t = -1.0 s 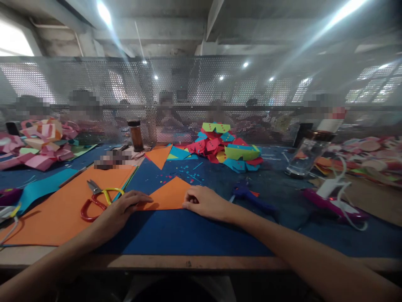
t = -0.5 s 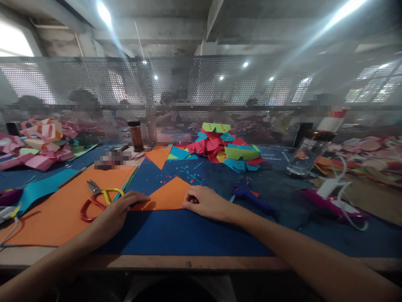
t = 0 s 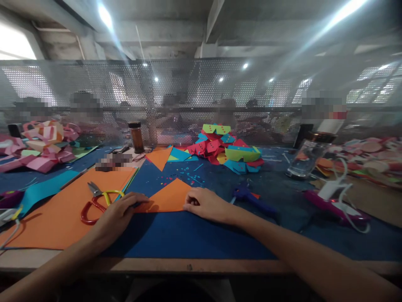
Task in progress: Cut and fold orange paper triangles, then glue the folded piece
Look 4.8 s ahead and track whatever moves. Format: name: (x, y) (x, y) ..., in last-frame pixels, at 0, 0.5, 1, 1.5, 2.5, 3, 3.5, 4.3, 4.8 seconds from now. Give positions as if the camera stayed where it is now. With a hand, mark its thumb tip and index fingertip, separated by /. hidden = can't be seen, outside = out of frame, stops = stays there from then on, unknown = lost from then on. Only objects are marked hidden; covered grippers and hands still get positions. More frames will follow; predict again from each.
orange paper triangle: (173, 198) (178, 194) (175, 193) (177, 191) (182, 189) (185, 190) (182, 189) stops
left hand: (132, 207)/(150, 201) (169, 205)/(177, 210) (172, 213)/(182, 214) (170, 211)/(185, 209) unknown
right hand: (185, 206)/(189, 208) (188, 208)/(188, 205) (187, 207)/(188, 205) (208, 205)/(196, 204) (223, 201)/(202, 204) (223, 202)/(204, 204) (218, 199)/(207, 200) (199, 208)/(199, 202) (196, 208)/(199, 204)

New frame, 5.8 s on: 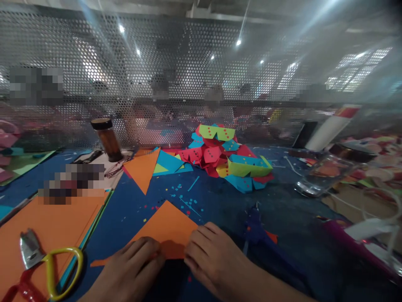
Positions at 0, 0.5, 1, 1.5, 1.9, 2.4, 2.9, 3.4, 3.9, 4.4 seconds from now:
left hand: (160, 270)/(167, 263) (159, 253)/(161, 259) (158, 249)/(159, 259) (154, 249)/(155, 261) (155, 247)/(151, 257) (155, 249)/(147, 256) (152, 248)/(147, 256) (151, 246)/(147, 249) (150, 243)/(148, 251) (149, 246)/(156, 251)
right hand: (186, 258)/(187, 259) (185, 252)/(187, 254) (185, 249)/(188, 254) (187, 249)/(190, 253) (187, 246)/(190, 251) (188, 247)/(192, 250) (189, 249)/(192, 252) (188, 245)/(194, 251) stops

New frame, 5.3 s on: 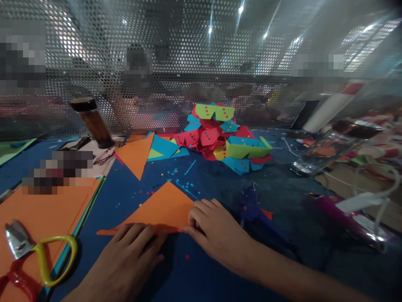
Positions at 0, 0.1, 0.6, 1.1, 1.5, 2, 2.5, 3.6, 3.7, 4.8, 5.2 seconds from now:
left hand: (159, 250)/(167, 235) (161, 252)/(167, 236) (166, 258)/(171, 239) (163, 261)/(175, 238) (163, 260)/(176, 236) (163, 258)/(176, 236) (164, 257)/(177, 234) (162, 256)/(176, 236) (161, 255)/(177, 234) (164, 259)/(175, 239) (166, 258)/(173, 240)
right hand: (184, 227)/(194, 229) (185, 227)/(194, 229) (187, 227)/(195, 229) (190, 229)/(198, 229) (197, 229)/(205, 230) (206, 227)/(214, 230) (213, 226)/(222, 230) (232, 221)/(233, 222) (224, 222)/(225, 220) (186, 226)/(190, 229) (193, 225)/(196, 229)

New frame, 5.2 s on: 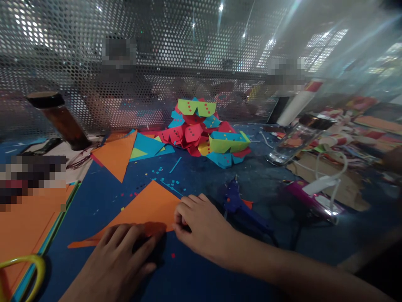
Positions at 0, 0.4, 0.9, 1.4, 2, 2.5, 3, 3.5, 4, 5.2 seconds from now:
left hand: (152, 259)/(159, 240) (152, 260)/(161, 238) (151, 259)/(162, 235) (150, 259)/(163, 233) (150, 259)/(163, 233) (149, 258)/(162, 235) (143, 243)/(153, 234) (139, 235)/(134, 241) (136, 234)/(129, 242) (120, 236)/(117, 240)
right hand: (179, 222)/(181, 226) (184, 220)/(185, 225) (192, 217)/(196, 223) (203, 216)/(208, 222) (208, 216)/(214, 220) (210, 210)/(215, 217) (176, 226)/(180, 224) stops

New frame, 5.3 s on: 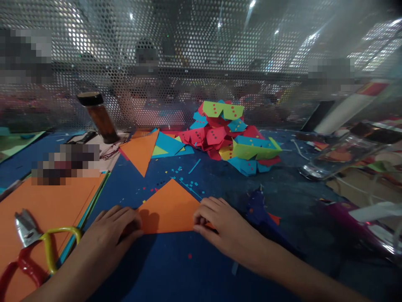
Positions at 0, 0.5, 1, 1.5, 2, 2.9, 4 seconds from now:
left hand: (141, 228)/(137, 231) (135, 227)/(131, 231) (128, 224)/(127, 228) (121, 227)/(119, 229) (116, 227)/(113, 230) (115, 227)/(111, 232) (107, 227)/(110, 227)

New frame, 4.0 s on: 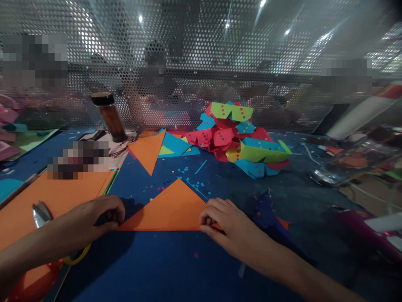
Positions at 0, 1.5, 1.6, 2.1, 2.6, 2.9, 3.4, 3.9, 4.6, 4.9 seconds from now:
left hand: (117, 223)/(119, 223) (138, 209)/(131, 215) (142, 216)/(135, 223) (149, 229)/(149, 231) (150, 230)/(153, 229) (152, 231)/(155, 229) (153, 231)/(156, 232) (153, 229)/(156, 230) (147, 227)/(149, 233) (145, 227)/(146, 234)
right hand: (204, 225)/(204, 227) (204, 226)/(206, 229) (203, 226)/(207, 230) (202, 226)/(207, 231) (203, 227)/(208, 231) (201, 233)/(202, 228) (204, 229)/(202, 233) (202, 231)/(201, 235) stops

